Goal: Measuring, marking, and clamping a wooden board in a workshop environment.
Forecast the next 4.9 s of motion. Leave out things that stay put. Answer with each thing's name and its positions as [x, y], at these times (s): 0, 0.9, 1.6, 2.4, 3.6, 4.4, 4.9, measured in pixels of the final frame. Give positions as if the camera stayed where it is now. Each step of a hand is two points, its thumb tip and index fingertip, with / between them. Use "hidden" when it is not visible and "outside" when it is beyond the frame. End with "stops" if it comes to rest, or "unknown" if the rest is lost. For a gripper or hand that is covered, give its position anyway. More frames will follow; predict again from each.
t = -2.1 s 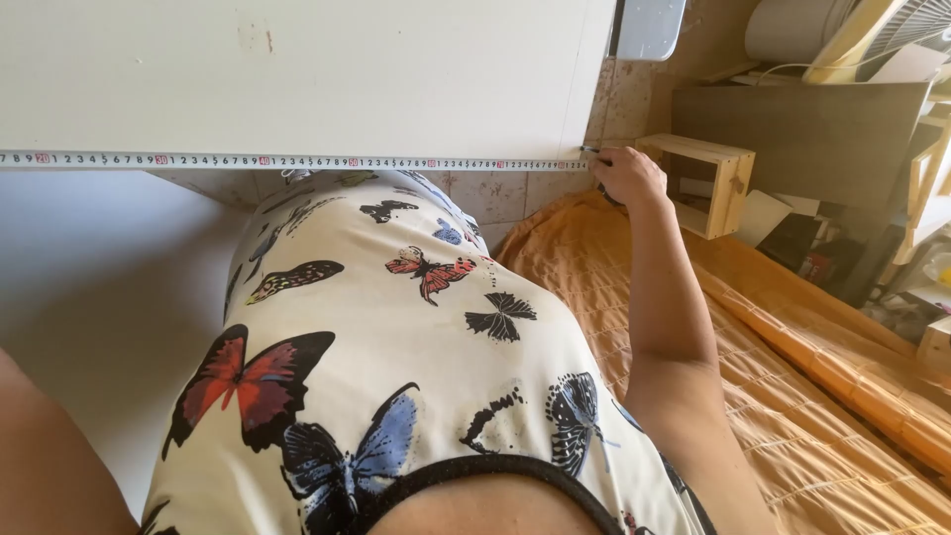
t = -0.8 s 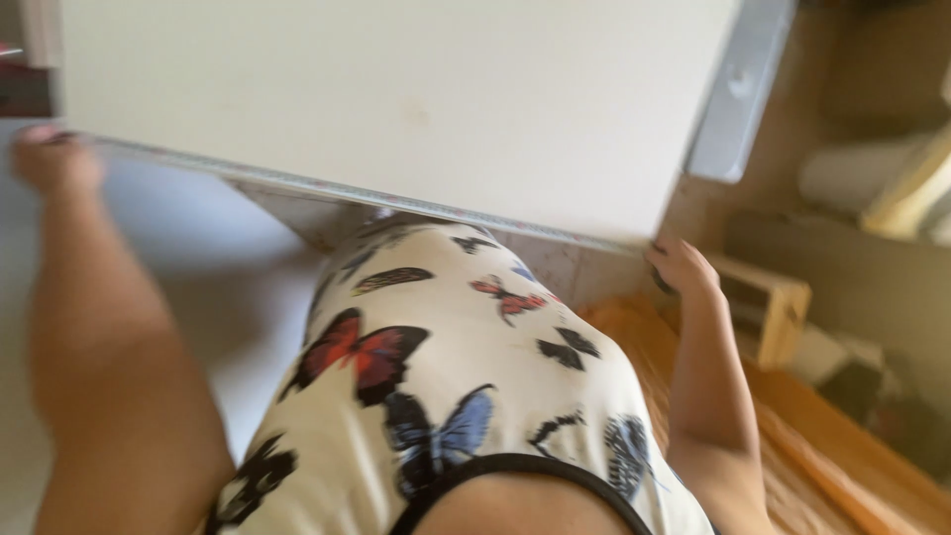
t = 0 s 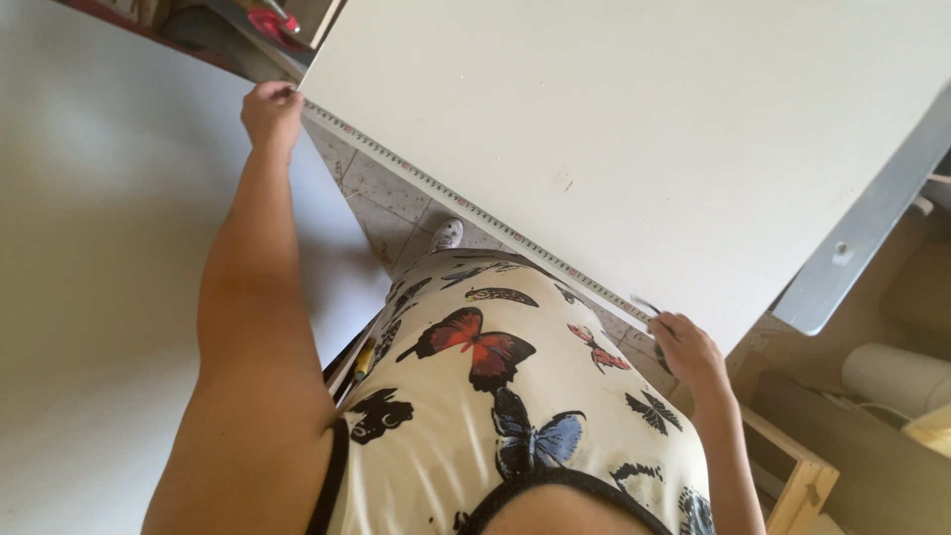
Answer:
large white board: [609, 126] [609, 126] [609, 126] [704, 135] outside outside outside
black and yellow tape measure: [666, 346] [656, 301] [710, 371] [720, 396] hidden hidden hidden
left hand: [292, 98]/[293, 87] [622, 287]/[616, 277] [389, 147]/[375, 139] [385, 149]/[340, 143] [619, 215]/[612, 241] outside outside
right hand: [655, 321]/[650, 337] [624, 293]/[621, 291] [700, 342]/[679, 342] [752, 370]/[738, 379] unknown

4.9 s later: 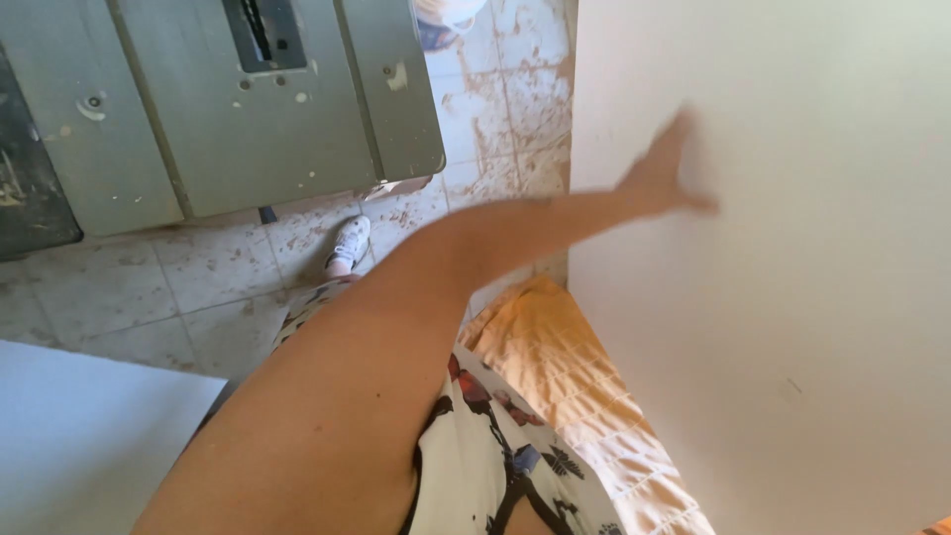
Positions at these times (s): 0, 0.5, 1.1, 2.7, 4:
large white board: [773, 267] [681, 275] [513, 186] [425, 249] hidden
black and yellow tape measure: hidden hidden hidden [449, 287] outside
left hand: [721, 203]/[688, 115] [658, 161]/[706, 141] [518, 134]/[510, 141] [412, 238]/[411, 232] outside

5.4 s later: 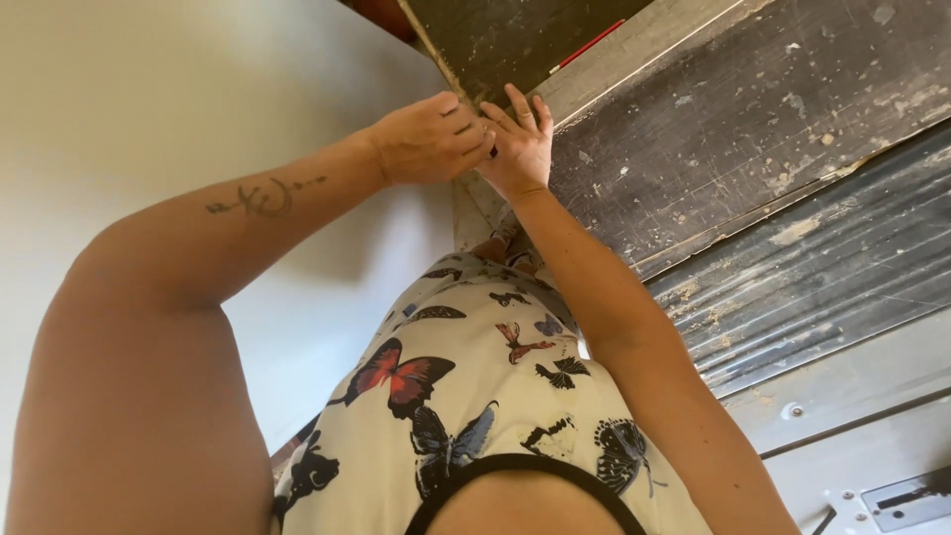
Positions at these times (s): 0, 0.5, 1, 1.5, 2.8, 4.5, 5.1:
red C-clamp: [487, 146] [482, 149] [476, 146] [480, 152] [454, 166] [465, 156] [466, 182]
left hand: [478, 142]/[479, 137] [481, 108]/[471, 143] [443, 126]/[455, 136] [475, 153]/[465, 159] [457, 202]/[468, 201] [481, 169]/[478, 147] [469, 189]/[475, 156]
right hand: [475, 125]/[472, 120] [471, 135]/[481, 123] [469, 141]/[474, 129] outside outside outside outside

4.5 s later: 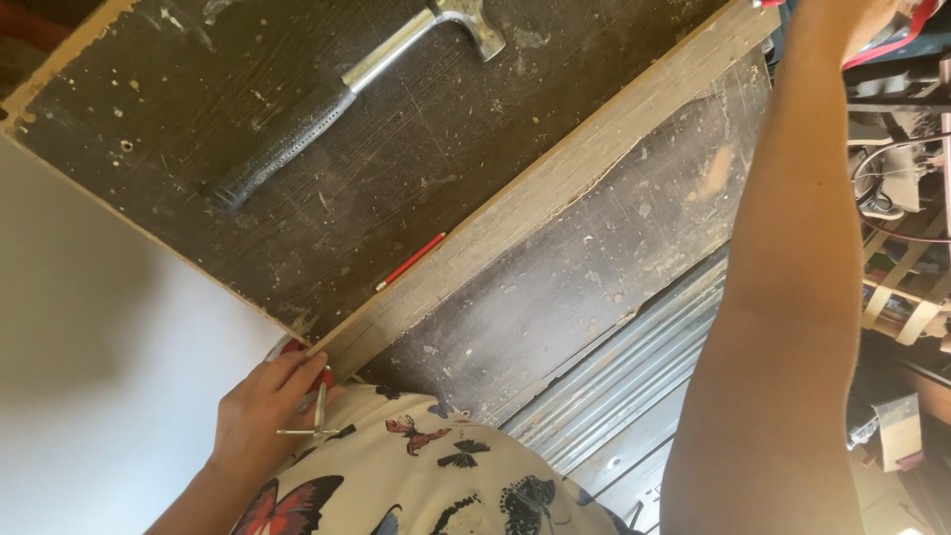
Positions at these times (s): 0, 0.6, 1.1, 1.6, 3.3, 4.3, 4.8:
red C-clamp: [309, 377] [314, 379] [313, 381] [313, 375] [332, 380] [170, 227] [160, 218]
red C-clamp: [884, 33] [884, 31] [860, 36] [829, 43] hidden hidden hidden
long wooden strip: [562, 175] [562, 175] [562, 175] [562, 175] [562, 175] [503, 237] [537, 270]
left hand: [332, 384]/[322, 362] [319, 382]/[316, 348] [311, 387]/[317, 350] [304, 376]/[305, 392] [350, 371]/[329, 365] [233, 248]/[246, 223] [256, 222]/[250, 184]
right hand: [872, 1]/outside outside unknown

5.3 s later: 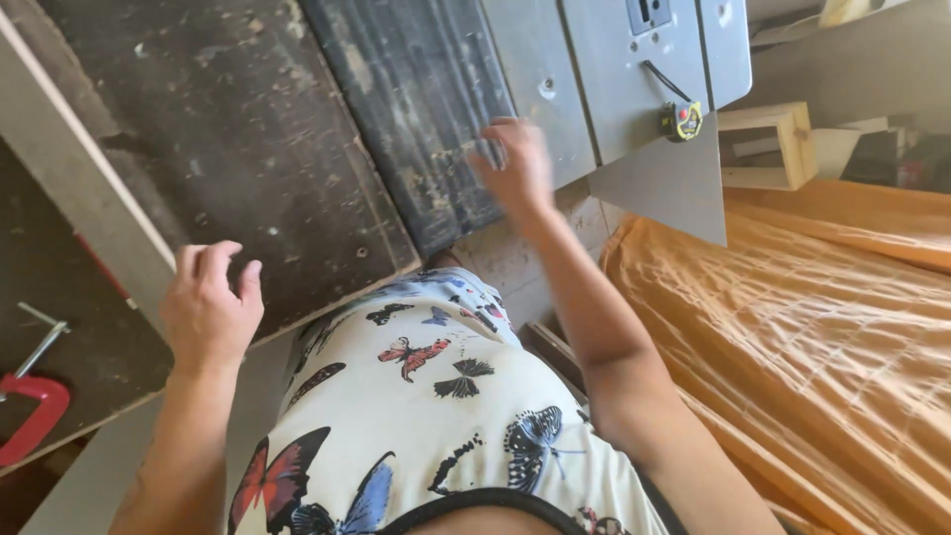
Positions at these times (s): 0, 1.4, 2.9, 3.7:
black and yellow tape measure: [682, 120] [463, 297] [687, 25] outside
left hand: [251, 264]/[236, 251] [450, 297]/[430, 279] [310, 150]/[323, 169] [289, 132]/[298, 133]
right hand: [474, 158]/[483, 137] [451, 333]/[443, 278] [690, 14]/[691, 21] outside

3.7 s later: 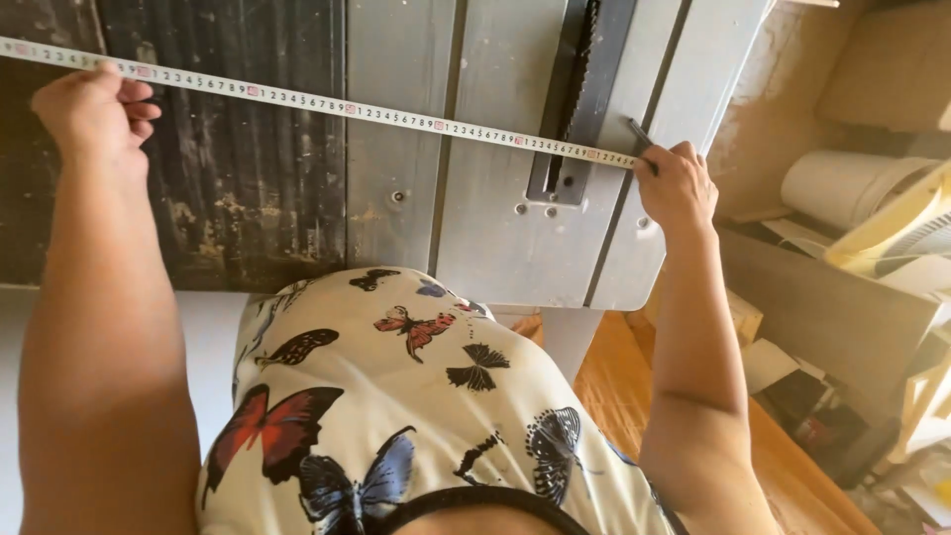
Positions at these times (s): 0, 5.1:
black and yellow tape measure: [654, 169] [662, 142]
left hand: [117, 68]/[127, 75] outside
right hand: [644, 165]/[637, 169] [644, 144]/[641, 140]

